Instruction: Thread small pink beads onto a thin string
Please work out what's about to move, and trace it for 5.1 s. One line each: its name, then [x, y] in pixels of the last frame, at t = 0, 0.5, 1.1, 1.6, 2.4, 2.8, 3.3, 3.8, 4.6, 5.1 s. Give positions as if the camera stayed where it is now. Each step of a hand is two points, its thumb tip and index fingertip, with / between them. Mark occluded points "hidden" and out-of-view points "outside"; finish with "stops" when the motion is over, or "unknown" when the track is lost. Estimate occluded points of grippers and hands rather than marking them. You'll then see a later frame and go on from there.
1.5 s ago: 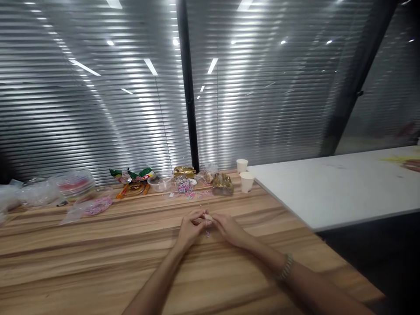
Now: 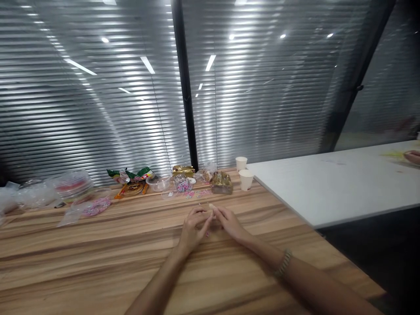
small cream-colored beading piece with string: [213, 210] [205, 221] [208, 218] [207, 223] [215, 212] [220, 205] [219, 204] [216, 207] [216, 214] [220, 212]
small pink bead: hidden hidden hidden hidden hidden hidden hidden [201, 208] [205, 217] [212, 218]
left hand: [212, 219]/[217, 219] [203, 211]/[205, 221] [206, 214]/[208, 218] [207, 217]/[201, 210] [210, 217]/[208, 217] [199, 210]/[201, 207] [206, 194]/[207, 191] [203, 210]/[203, 210] [210, 219]/[205, 214] [215, 221]/[214, 223]
right hand: [213, 209]/[210, 215] [208, 223]/[206, 227] [211, 219]/[208, 222] [208, 226]/[203, 229] [211, 212]/[211, 213] [218, 202]/[218, 212] [216, 201]/[217, 209] [213, 209]/[216, 213] [209, 217]/[209, 220] [214, 213]/[213, 216]

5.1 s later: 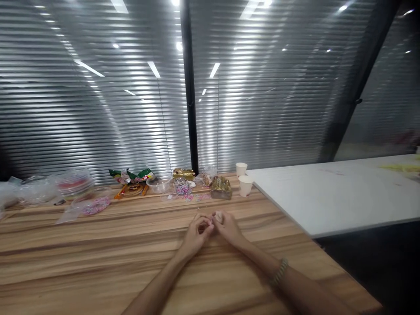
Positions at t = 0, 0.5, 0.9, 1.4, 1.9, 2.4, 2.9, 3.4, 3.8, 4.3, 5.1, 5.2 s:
small cream-colored beading piece with string: [219, 217] [213, 216] [208, 218] [207, 222] [207, 226] [207, 223] stops
small pink bead: [211, 222] [199, 216] [201, 218] hidden hidden hidden hidden hidden hidden hidden hidden hidden
left hand: [213, 226]/[213, 228] [200, 215]/[202, 211] [204, 219]/[205, 215] [208, 225]/[210, 218] [208, 224]/[207, 226] [206, 223]/[207, 221] [209, 227]/[209, 226] [208, 225]/[208, 228] [210, 224]/[209, 231] stops
right hand: [213, 218]/[212, 221] [209, 220]/[211, 222] [210, 219]/[203, 225] [208, 222]/[211, 234] [209, 224]/[208, 237] [207, 223]/[210, 234] [207, 224]/[209, 236] [208, 223]/[205, 230] [208, 221]/[205, 228] [208, 222]/[207, 230] stops

